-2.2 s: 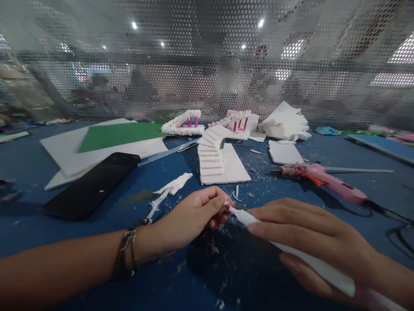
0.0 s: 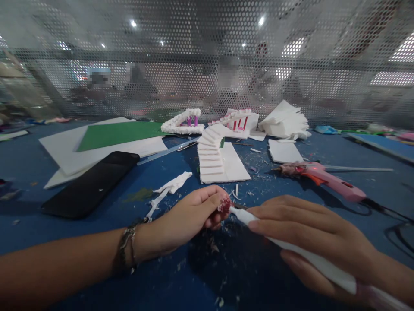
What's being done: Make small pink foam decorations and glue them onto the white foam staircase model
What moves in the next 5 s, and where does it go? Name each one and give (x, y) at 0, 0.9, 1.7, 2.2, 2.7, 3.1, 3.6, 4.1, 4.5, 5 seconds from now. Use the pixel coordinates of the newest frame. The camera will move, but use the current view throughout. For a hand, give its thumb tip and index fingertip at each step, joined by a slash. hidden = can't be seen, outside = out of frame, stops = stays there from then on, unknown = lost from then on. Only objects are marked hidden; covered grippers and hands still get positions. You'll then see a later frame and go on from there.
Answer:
small pink foam flower: (224, 205) (226, 206) (228, 209) (228, 210) (228, 210) (227, 209) (223, 205) (208, 203) (207, 208) (217, 206)
white marker with pink tip: (305, 255) (306, 262) (304, 261) (306, 269) (305, 269) (303, 266) (302, 261) (298, 261) (301, 271) (301, 256)
left hand: (222, 194)/(220, 211) (221, 194)/(220, 210) (225, 199)/(221, 212) (225, 197)/(221, 210) (224, 197)/(220, 212) (225, 196)/(220, 211) (221, 191)/(215, 211) (213, 179)/(205, 208) (214, 176)/(206, 210) (217, 185)/(212, 205)
right hand: (273, 248)/(245, 233) (271, 252)/(244, 239) (269, 260)/(242, 241) (270, 263)/(243, 247) (268, 265)/(242, 246) (271, 261)/(244, 245) (273, 251)/(246, 240) (269, 255)/(243, 240) (269, 274)/(241, 250) (269, 257)/(246, 232)

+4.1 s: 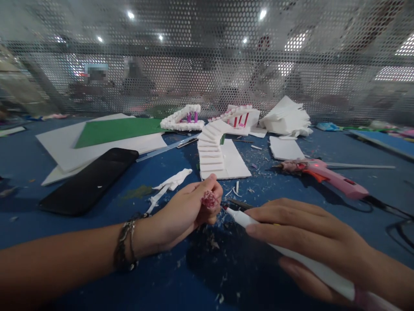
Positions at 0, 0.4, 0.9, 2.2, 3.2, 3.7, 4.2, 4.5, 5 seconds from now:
small pink foam flower: (209, 200) (208, 205) (217, 203) (228, 204) (219, 200) (222, 206) (212, 203) (212, 205) (215, 211)
white marker with pink tip: (301, 259) (304, 269) (303, 254) (316, 250) (326, 220) (312, 211) (289, 212) stops
left hand: (213, 176)/(206, 205) (215, 173)/(206, 207) (218, 182)/(213, 202) (223, 198)/(227, 192) (213, 196)/(228, 197) (213, 216)/(232, 205) (209, 207)/(211, 208) (208, 211)/(219, 206) (211, 218)/(216, 216)
right hand: (271, 253)/(245, 237) (271, 272)/(242, 247) (271, 254)/(247, 229) (281, 249)/(256, 228) (283, 206)/(262, 200) (272, 197)/(254, 191) (265, 197)/(249, 197) stops

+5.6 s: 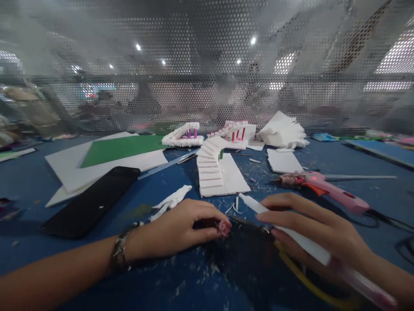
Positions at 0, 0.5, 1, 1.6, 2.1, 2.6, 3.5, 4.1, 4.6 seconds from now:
small pink foam flower: (224, 227) (224, 232) (223, 231) (223, 233) (213, 224) (208, 227) (185, 203) (186, 196) (185, 195)
white marker with pink tip: (307, 245) (314, 261) (313, 263) (316, 262) (277, 226) (271, 224) stops
pink hot glue gun: (323, 186) (323, 186) (323, 186) (323, 186) (323, 186) (323, 186) (309, 170) (253, 152) (244, 154)
left hand: (217, 233)/(226, 234) (220, 235)/(228, 234) (218, 235)/(226, 235) (218, 234)/(225, 235) (206, 238)/(213, 227) (203, 235)/(203, 240) (183, 210)/(186, 207) (183, 200)/(186, 200) (182, 197)/(186, 195)
right hand: (272, 228)/(252, 225) (278, 251)/(260, 254) (280, 258)/(258, 256) (285, 253)/(263, 251) (276, 225)/(248, 218) (345, 199)/(330, 195) (300, 178)/(287, 172) (249, 166)/(254, 158) (241, 170)/(244, 160)

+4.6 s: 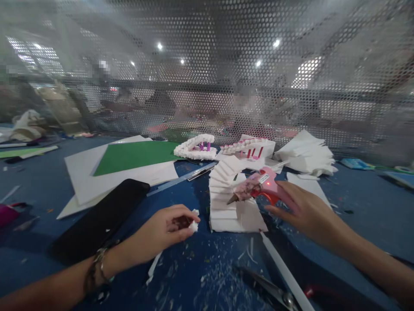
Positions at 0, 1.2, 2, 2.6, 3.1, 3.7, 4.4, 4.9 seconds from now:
small pink foam flower: (194, 226) (193, 226) (193, 226) (194, 225) (194, 225) (194, 224) (212, 221) (217, 221)
pink hot glue gun: (264, 186) (255, 197) (251, 198) (251, 197) (252, 197) (254, 198) (302, 200) (338, 222)
left hand: (191, 231)/(195, 225) (189, 231)/(191, 226) (189, 231)/(192, 226) (188, 231)/(193, 226) (188, 230)/(193, 226) (189, 227)/(194, 222) (203, 224)/(209, 223) (211, 223)/(217, 220)
right hand: (259, 205)/(263, 190) (254, 220)/(256, 196) (254, 218)/(254, 201) (256, 214)/(255, 199) (256, 213)/(257, 198) (257, 215)/(259, 199) (299, 229)/(303, 209) (334, 255)/(339, 236)

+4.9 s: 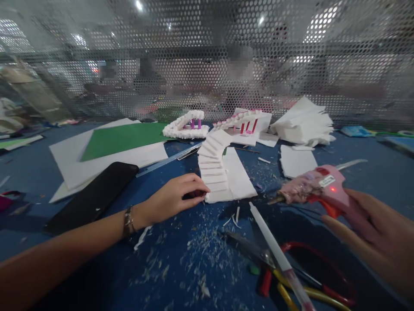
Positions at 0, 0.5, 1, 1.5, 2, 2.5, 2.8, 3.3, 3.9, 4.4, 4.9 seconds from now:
left hand: (198, 198)/(205, 194) (199, 199)/(202, 198) (201, 201)/(204, 202) (189, 220)/(206, 197) (190, 228)/(206, 199) (190, 230)/(205, 199) (192, 227)/(204, 192) (191, 220)/(202, 200) (191, 224)/(204, 204) (190, 228)/(204, 198) (189, 226)/(202, 205)

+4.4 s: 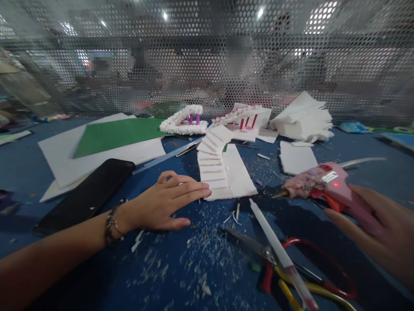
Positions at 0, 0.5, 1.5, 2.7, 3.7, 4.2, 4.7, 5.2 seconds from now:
left hand: (190, 226)/(204, 195) (189, 224)/(202, 203) (188, 225)/(204, 199) (192, 233)/(207, 202) (189, 229)/(202, 199) (188, 239)/(209, 196) (187, 236)/(209, 199) (187, 236)/(203, 205)

